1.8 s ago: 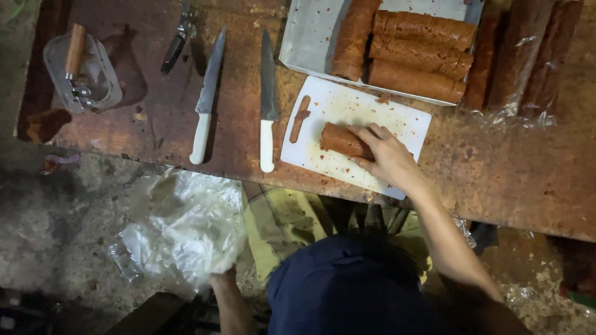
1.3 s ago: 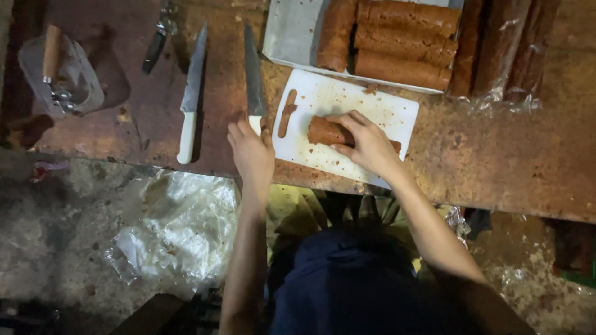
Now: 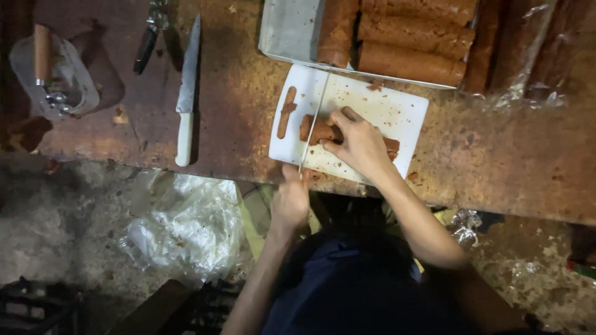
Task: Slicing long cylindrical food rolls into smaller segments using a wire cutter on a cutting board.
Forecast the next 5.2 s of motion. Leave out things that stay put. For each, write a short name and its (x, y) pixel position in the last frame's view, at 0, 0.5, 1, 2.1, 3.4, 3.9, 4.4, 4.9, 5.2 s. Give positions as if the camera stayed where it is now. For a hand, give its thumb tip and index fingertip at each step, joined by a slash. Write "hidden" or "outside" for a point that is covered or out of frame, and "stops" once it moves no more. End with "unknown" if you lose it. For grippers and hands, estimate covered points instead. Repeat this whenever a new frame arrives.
white-handled knife with dark blade: (308, 140) (303, 167) (333, 113) (345, 118) (329, 173) (360, 149) (345, 168) (358, 164) (383, 137)
left hand: (306, 173)/(296, 178) (300, 195)/(289, 195) (330, 143)/(317, 148) (340, 148)/(325, 154) (320, 211)/(313, 212) (349, 176)/(334, 177) (336, 197)/(321, 202) (347, 195)/(328, 188) (367, 166)/(352, 162)
right hand: (325, 149)/(330, 126) (337, 154)/(338, 129) (337, 153)/(343, 130) (350, 154)/(356, 132) (358, 157)/(367, 135) (368, 162)/(377, 145) (370, 160)/(383, 148) (375, 165)/(389, 149) (379, 163)/(391, 151)

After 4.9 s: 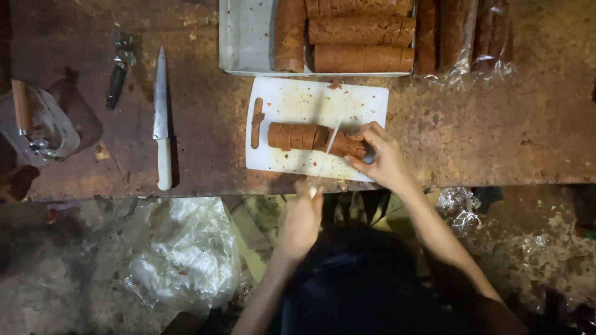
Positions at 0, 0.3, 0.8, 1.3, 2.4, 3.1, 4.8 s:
white-handled knife with dark blade: (323, 160) (340, 131) (313, 192) (358, 126) (365, 135) (279, 177) (218, 133)
brown cylindrical food roll: (317, 138) (315, 139) (319, 140) (318, 139) (317, 139) (320, 138) (291, 25)
left hand: (323, 193)/(305, 190) (336, 162)/(323, 161) (317, 224)/(295, 219) (355, 155)/(339, 159) (361, 164)/(344, 168) (290, 209)/(275, 218) (231, 127)/(235, 124)
right hand: (345, 160)/(353, 142) (349, 158)/(357, 144) (354, 164)/(360, 144) (354, 163)/(363, 146) (363, 166)/(370, 143) (367, 167)/(373, 142) outside

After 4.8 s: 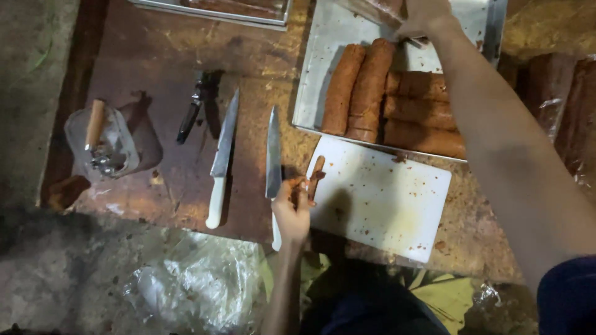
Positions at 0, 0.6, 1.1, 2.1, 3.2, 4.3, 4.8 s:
white-handled knife with dark blade: (274, 179) (274, 179) (274, 179) (274, 179) (291, 192) (312, 253) (343, 186)
brown cylindrical food roll: (382, 13) (392, 221) (400, 201) (381, 212) (374, 214) (373, 213) (370, 207)
clear plastic wrapping sheet: (380, 12) (388, 223) (360, 233) (207, 288) stops
left hand: (301, 186)/(304, 182) (384, 214)/(382, 210) (345, 240)/(354, 214) (237, 291)/(230, 293) (302, 233)/(288, 225) (310, 295)/(300, 297) (343, 225)/(330, 226)
right hand: (392, 39)/(407, 22) (410, 215)/(391, 181) (402, 204)/(399, 186) (378, 230)/(376, 195) (368, 237)/(366, 201) (341, 219)/(350, 200) (356, 222)/(362, 196)

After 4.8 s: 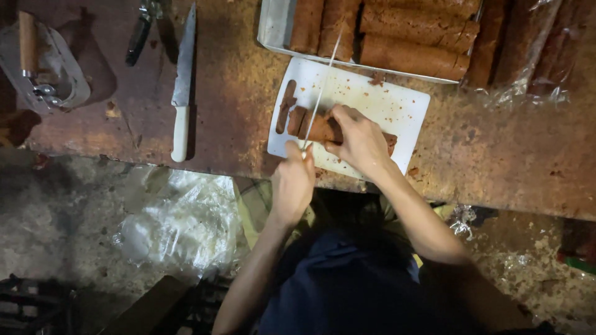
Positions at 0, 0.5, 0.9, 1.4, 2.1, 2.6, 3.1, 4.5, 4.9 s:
white-handled knife with dark blade: (314, 114) (296, 180) (317, 130) (314, 135) (304, 141) (274, 153) (333, 119) (350, 122) (320, 186)
left hand: (312, 152)/(299, 155) (294, 220)/(276, 206) (314, 164)/(299, 167) (311, 173)/(297, 176) (300, 174)/(288, 178) (277, 183)/(266, 187) (327, 154)/(314, 158) (339, 156)/(326, 163) (308, 225)/(291, 219)
right hand: (325, 150)/(332, 121) (326, 147)/(332, 123) (339, 153)/(344, 127) (338, 153)/(346, 125) (354, 81)/(360, 54) (327, 70)/(336, 42) (338, 155)/(342, 131) (348, 154)/(358, 128) (347, 153)/(366, 134)

